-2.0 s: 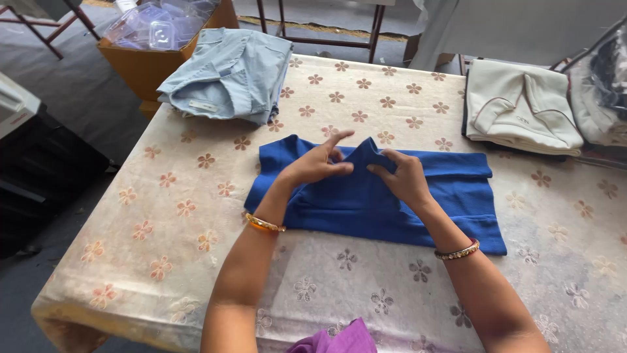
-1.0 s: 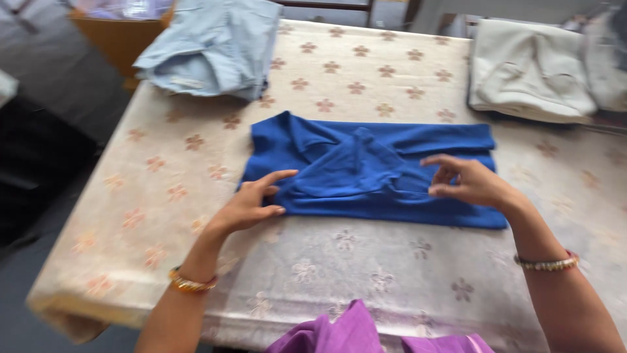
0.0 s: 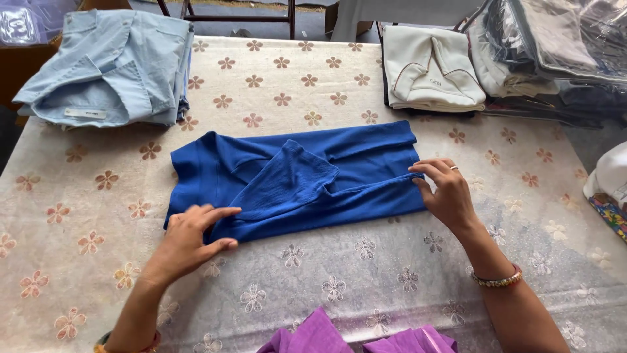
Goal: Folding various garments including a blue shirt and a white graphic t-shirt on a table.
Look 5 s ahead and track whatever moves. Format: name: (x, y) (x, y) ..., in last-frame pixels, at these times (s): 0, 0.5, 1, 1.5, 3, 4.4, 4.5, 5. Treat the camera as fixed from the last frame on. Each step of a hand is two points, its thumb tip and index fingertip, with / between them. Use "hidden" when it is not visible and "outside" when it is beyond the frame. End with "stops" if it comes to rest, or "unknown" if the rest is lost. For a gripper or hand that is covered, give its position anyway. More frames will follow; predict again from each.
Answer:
royal blue polo shirt: (299, 183) (299, 185) (303, 185) (310, 183) (312, 181) (314, 184) (320, 182) (319, 184)
left hand: (238, 246)/(238, 211) (350, 171)/(355, 164) (343, 158)/(344, 153) (318, 141)/(316, 138) (237, 185)/(266, 179) (221, 157)/(220, 129) (224, 156)/(229, 140) (245, 163)/(237, 138)
right hand: (415, 180)/(411, 170) (409, 143)/(408, 140) (400, 162)/(395, 148) (391, 166)/(386, 148) (317, 190)/(315, 173) (389, 140)/(395, 131) (398, 136)/(405, 131) (368, 156)/(368, 130)

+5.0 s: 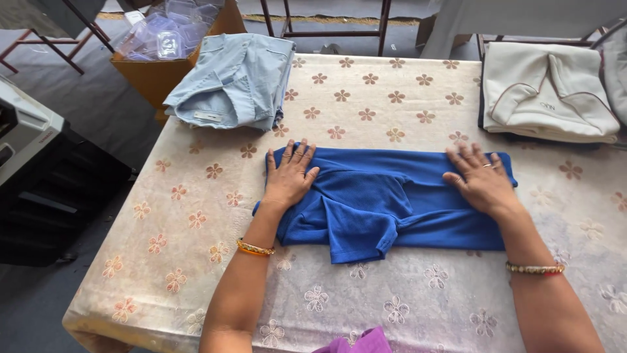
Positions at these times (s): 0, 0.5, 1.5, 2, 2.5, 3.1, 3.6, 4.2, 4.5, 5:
royal blue polo shirt: (387, 200) (386, 198) (379, 197) (379, 197) (372, 198) (388, 201) (379, 200) (380, 199) (383, 198) (392, 195)
left hand: (318, 170)/(313, 145) (307, 213)/(344, 203) (384, 220)/(388, 179) (362, 191)/(353, 157) (424, 192)/(438, 178) (298, 160)/(295, 153) (317, 170)/(293, 134) (306, 168)/(296, 140) (349, 172)/(348, 146) (303, 147)/(298, 128)
right hand: (445, 177)/(449, 149) (392, 247)/(368, 227) (416, 185)/(424, 154) (430, 174)/(422, 162) (505, 186)/(508, 169) (499, 185)/(499, 179) (503, 187)/(499, 179) (510, 190)/(499, 182) (479, 185)/(482, 161) (462, 197)/(467, 166)

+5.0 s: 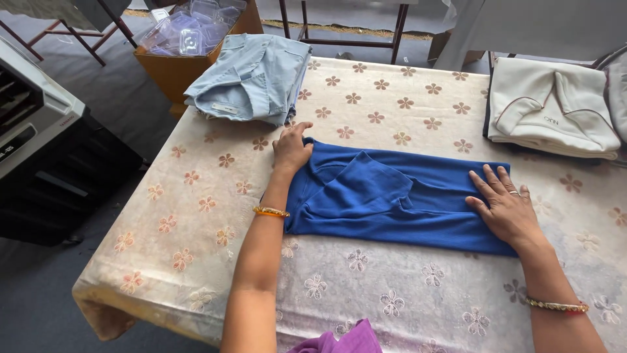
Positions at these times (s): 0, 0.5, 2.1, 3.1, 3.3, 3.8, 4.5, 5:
royal blue polo shirt: (397, 196) (396, 197) (396, 195) (372, 188) (376, 193) (388, 196) (394, 194) (388, 195)
left hand: (313, 144)/(309, 125) (307, 144)/(319, 132) outside (465, 204)/(463, 170) (456, 196)/(453, 167) (330, 142)/(333, 135) (324, 135)/(320, 136) (332, 138)/(329, 137)
right hand: (466, 202)/(472, 172) (472, 197)/(483, 170) (475, 196)/(485, 174) (489, 181)/(510, 178) (488, 182)/(507, 175) (499, 164)/(506, 163) (506, 150)/(508, 157) (486, 155)/(491, 150)

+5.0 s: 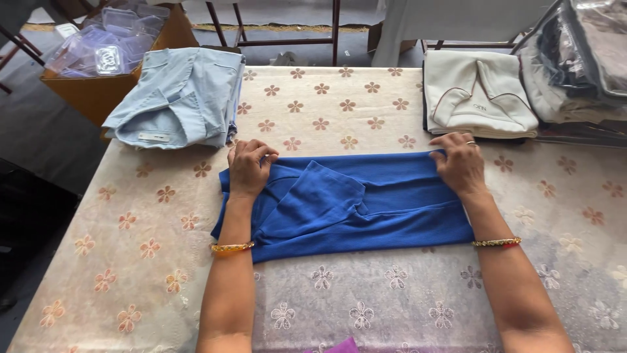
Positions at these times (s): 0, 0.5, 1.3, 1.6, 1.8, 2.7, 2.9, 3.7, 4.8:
left hand: (278, 157)/(275, 156) (280, 162)/(275, 160) (299, 186)/(296, 172) (311, 212)/(309, 176) (307, 215)/(304, 179) (320, 215)/(319, 179) (359, 211)/(364, 187) (394, 197)/(396, 170) (448, 187)/(441, 174)
right hand: (431, 153)/(434, 147) (428, 156)/(433, 153) (449, 205)/(451, 189) (448, 214)/(458, 206) (449, 216)/(460, 207) (446, 223)/(459, 195) (447, 197)/(446, 180) (441, 183)/(444, 177) (449, 169)/(442, 173)

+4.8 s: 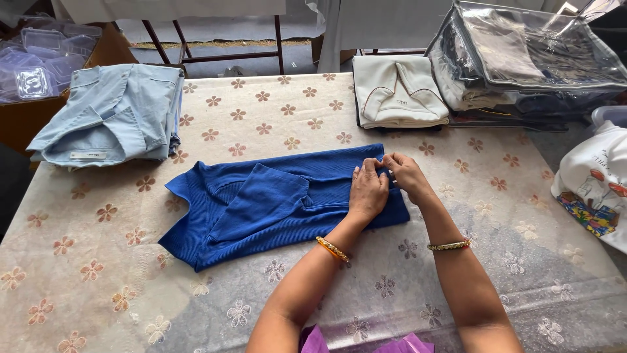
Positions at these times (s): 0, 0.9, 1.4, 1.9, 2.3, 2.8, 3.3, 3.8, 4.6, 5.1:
royal blue polo shirt: (289, 201) (266, 204) (248, 197) (232, 203) (234, 206) (238, 209) (238, 200) (291, 128) (327, 196) (326, 189)
left hand: (384, 173)/(377, 163) (347, 151)/(351, 138) (179, 185)/(191, 161) (154, 223)/(157, 201) (187, 256)/(202, 220) (195, 260)/(180, 263) (196, 234)/(165, 205) (235, 118)/(238, 104) (288, 153)/(279, 140) (288, 147)/(286, 137)
right hand: (384, 158)/(380, 162) (362, 148)/(362, 132) (192, 181)/(197, 154) (177, 182)/(166, 176) (195, 175)/(188, 161) (193, 175)/(185, 157) (224, 161)/(218, 142) (341, 113)/(343, 95) (350, 146)/(354, 137) (346, 141)/(351, 133)

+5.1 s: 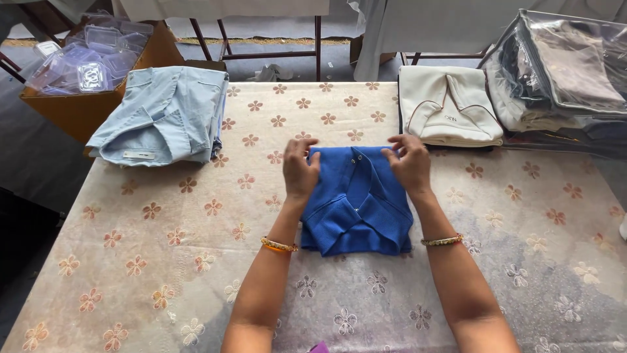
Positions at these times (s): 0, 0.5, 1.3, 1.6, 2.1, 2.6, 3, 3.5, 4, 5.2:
royal blue polo shirt: (357, 200) (352, 200) (353, 201) (355, 200) (354, 200) (357, 197) (354, 196) (349, 195) (352, 200) (351, 188)
left hand: (322, 155)/(320, 144) (354, 180)/(349, 167) (348, 180)/(351, 168) (342, 177)/(343, 157) (333, 168)/(340, 155) (320, 153)/(316, 136) (330, 162)/(334, 157) (342, 244)/(355, 200) (345, 242)/(352, 219) (309, 141)/(300, 130)
right hand: (381, 153)/(387, 145) (356, 165)/(356, 160) (351, 166)/(350, 162) (355, 167)/(352, 165) (352, 172)/(352, 164) (388, 148)/(397, 131) (368, 166)/(371, 154) (367, 234)/(356, 197) (390, 237)/(383, 228) (391, 136)/(398, 126)

